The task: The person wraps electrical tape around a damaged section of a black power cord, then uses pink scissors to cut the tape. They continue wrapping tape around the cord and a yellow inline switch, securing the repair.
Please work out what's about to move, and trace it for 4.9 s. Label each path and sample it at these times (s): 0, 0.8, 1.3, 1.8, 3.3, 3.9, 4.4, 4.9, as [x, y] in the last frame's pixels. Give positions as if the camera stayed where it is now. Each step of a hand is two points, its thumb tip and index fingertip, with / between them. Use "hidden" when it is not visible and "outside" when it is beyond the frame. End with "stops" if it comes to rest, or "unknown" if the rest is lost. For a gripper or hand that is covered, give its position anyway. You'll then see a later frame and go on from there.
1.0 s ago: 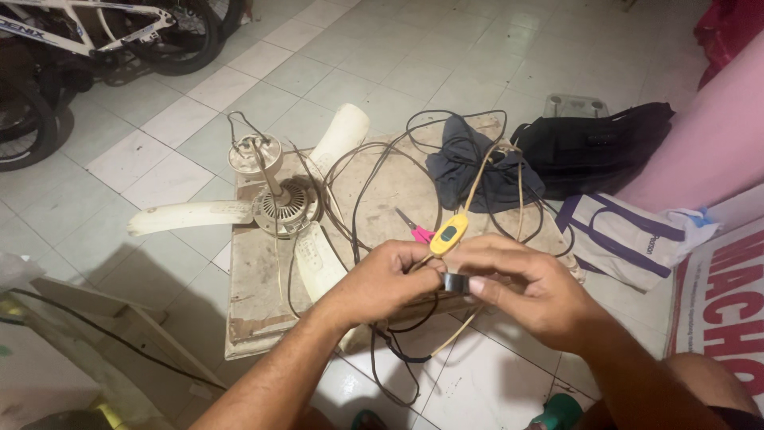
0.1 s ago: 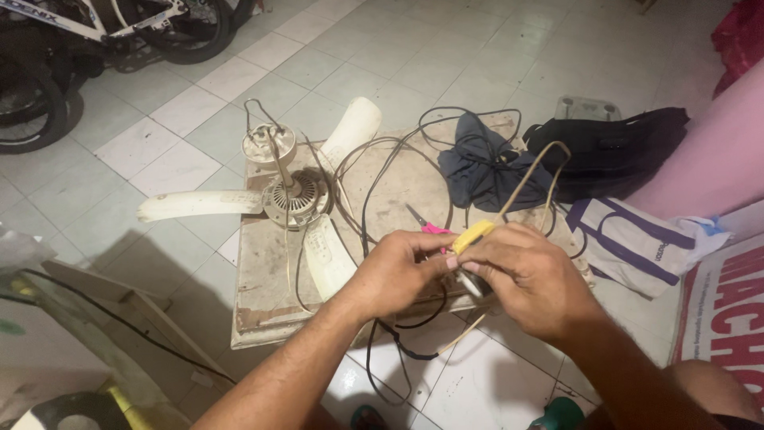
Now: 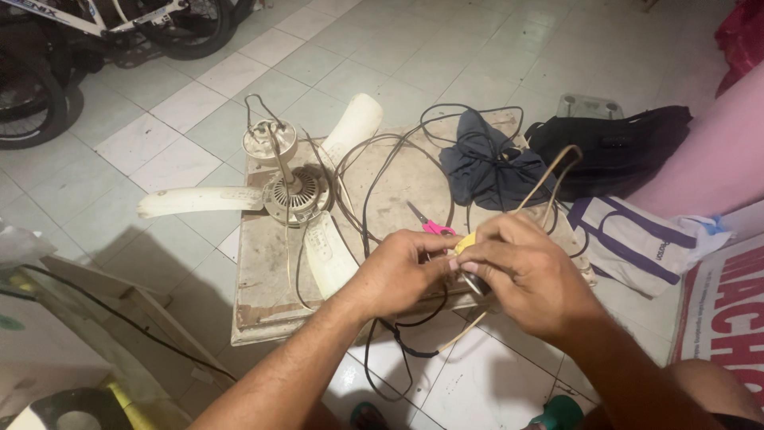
black electrical tape roll: [474, 283] [464, 281] [469, 290] [461, 285] [466, 270] [456, 269] [449, 268] [458, 280]
power cord with yellow inline switch: [467, 242] [469, 250] [471, 252] [476, 244] [482, 236] [474, 246] [472, 250] [469, 254]
left hand: [459, 263]/[470, 247] [455, 263]/[476, 247] [464, 264]/[471, 264] [456, 260]/[454, 255] [456, 240]/[463, 247] [442, 229]/[451, 258] [448, 229]/[450, 251] [450, 239]/[459, 252]
right hand: [476, 270]/[460, 256] [468, 256]/[465, 231] [484, 256]/[471, 241] [490, 250]/[485, 227] [507, 249]/[509, 226] [486, 261]/[474, 232] [491, 264]/[468, 234] [491, 269]/[464, 239]

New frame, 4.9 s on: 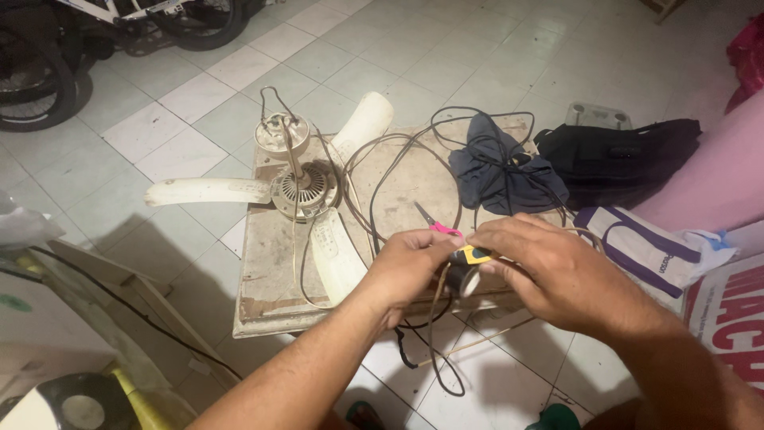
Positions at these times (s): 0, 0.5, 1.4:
black electrical tape roll: [463, 279] [437, 261] [453, 237]
left hand: [457, 238]/[465, 251] [450, 241]/[445, 229] [442, 233]/[428, 217]

